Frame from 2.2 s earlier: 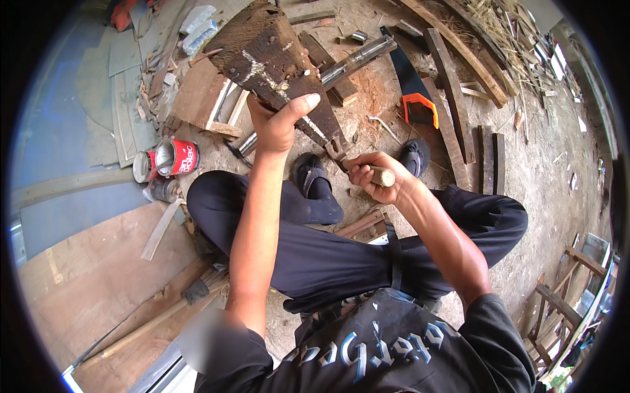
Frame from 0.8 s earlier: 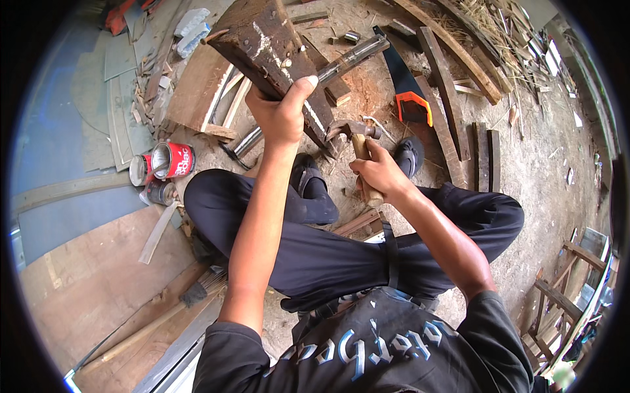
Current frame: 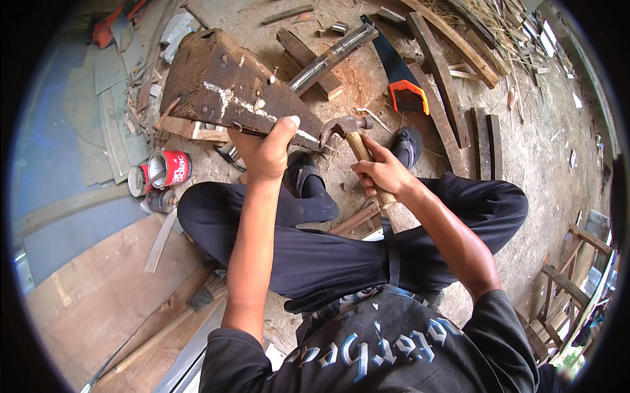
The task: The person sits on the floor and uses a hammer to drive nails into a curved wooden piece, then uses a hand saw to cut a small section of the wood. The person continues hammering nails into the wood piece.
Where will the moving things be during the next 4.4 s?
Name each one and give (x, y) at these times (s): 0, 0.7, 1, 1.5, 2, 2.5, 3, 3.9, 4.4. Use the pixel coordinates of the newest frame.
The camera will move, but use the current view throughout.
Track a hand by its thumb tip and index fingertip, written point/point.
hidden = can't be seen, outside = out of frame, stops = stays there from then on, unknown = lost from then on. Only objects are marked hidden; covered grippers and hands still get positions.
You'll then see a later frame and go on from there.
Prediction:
dark wooden beam with white paint streak: (268, 103) (242, 111) (242, 105) (259, 98) (295, 96) (233, 109) (232, 126) (237, 96) (242, 87)
claw hammer with wooden handle: (361, 152) (360, 170) (339, 161) (348, 163) (364, 166) (334, 142) (361, 176) (318, 124) (319, 121)
left hand: (289, 119)/(263, 82) (227, 110)/(216, 73) (245, 112)/(234, 69) (273, 119)/(260, 68) (321, 122)/(303, 87) (218, 104)/(207, 89) (190, 112)/(185, 110) (221, 83)/(212, 70) (227, 75)/(219, 63)
right hand: (354, 168)/(358, 137) (355, 174)/(352, 168) (335, 159)/(339, 162) (346, 161)/(351, 166) (352, 178)/(365, 178) (322, 155)/(320, 142) (353, 181)/(359, 179) (315, 134)/(320, 114) (321, 135)/(325, 113)

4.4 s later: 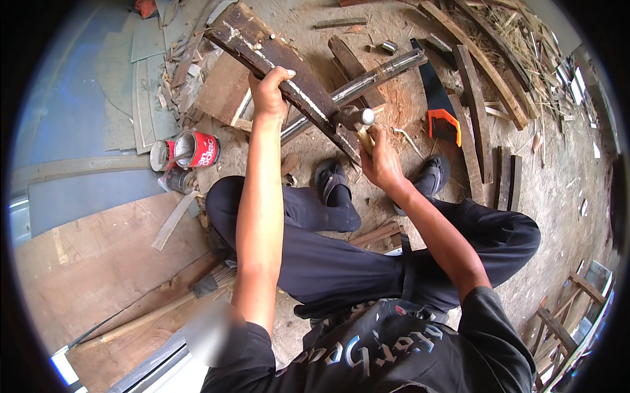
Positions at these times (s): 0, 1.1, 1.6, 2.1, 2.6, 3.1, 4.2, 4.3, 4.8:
dark wooden beam with white paint streak: (298, 85) (327, 83) (307, 74) (318, 73) (317, 71) (319, 70) (295, 81) (297, 79) (295, 75)
claw hammer with wooden handle: (363, 135) (380, 157) (383, 174) (382, 139) (377, 137) (377, 143) (359, 152) (359, 151) (355, 147)
left hand: (287, 70)/(280, 57) (326, 79)/(328, 51) (312, 77)/(308, 56) (321, 60)/(318, 55) (320, 61)/(318, 56) (324, 62)/(321, 56) (286, 69)/(292, 48) (287, 68)/(292, 52) (284, 60)/(289, 45)
right hand: (362, 148)/(371, 128) (365, 157)/(366, 153) (375, 173)/(377, 174) (366, 135)/(376, 135) (364, 135)/(370, 131) (367, 144)/(372, 146) (352, 159)/(354, 130) (350, 159)/(353, 130) (348, 151)/(350, 123)

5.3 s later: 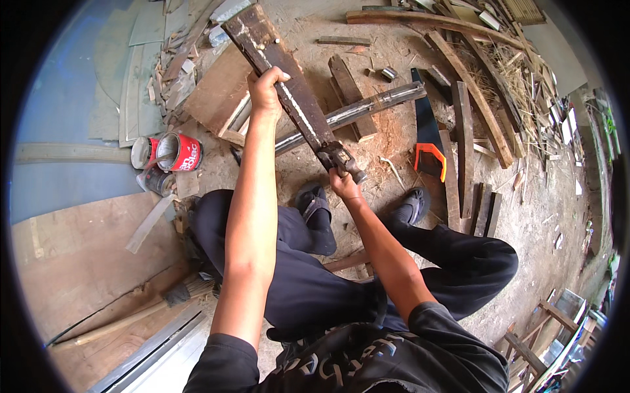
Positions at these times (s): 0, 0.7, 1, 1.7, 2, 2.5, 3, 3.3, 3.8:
dark wooden beam with white paint streak: (292, 93) (348, 123) (379, 142) (345, 127) (310, 122) (313, 131) (311, 126) (293, 127) (280, 125)
claw hammer with wooden handle: (343, 170) (379, 185) (396, 193) (420, 206) (384, 202) (390, 182) (369, 207) (371, 200) (375, 206)
left hand: (284, 72)/(285, 64) (353, 112)/(356, 109) (396, 141)/(385, 137) (352, 97)/(352, 86) (300, 100)/(304, 74) (303, 111)/(304, 83) (300, 103)/(298, 78) (274, 104)/(283, 69) (223, 87)/(237, 74)
right hand: (333, 170)/(336, 147) (372, 194)/(372, 194) (391, 203)/(395, 200) (408, 214)/(406, 205) (374, 205)/(373, 201) (381, 175)/(386, 176) (360, 205)/(368, 209) (364, 201)/(372, 205) (365, 207)/(372, 213)

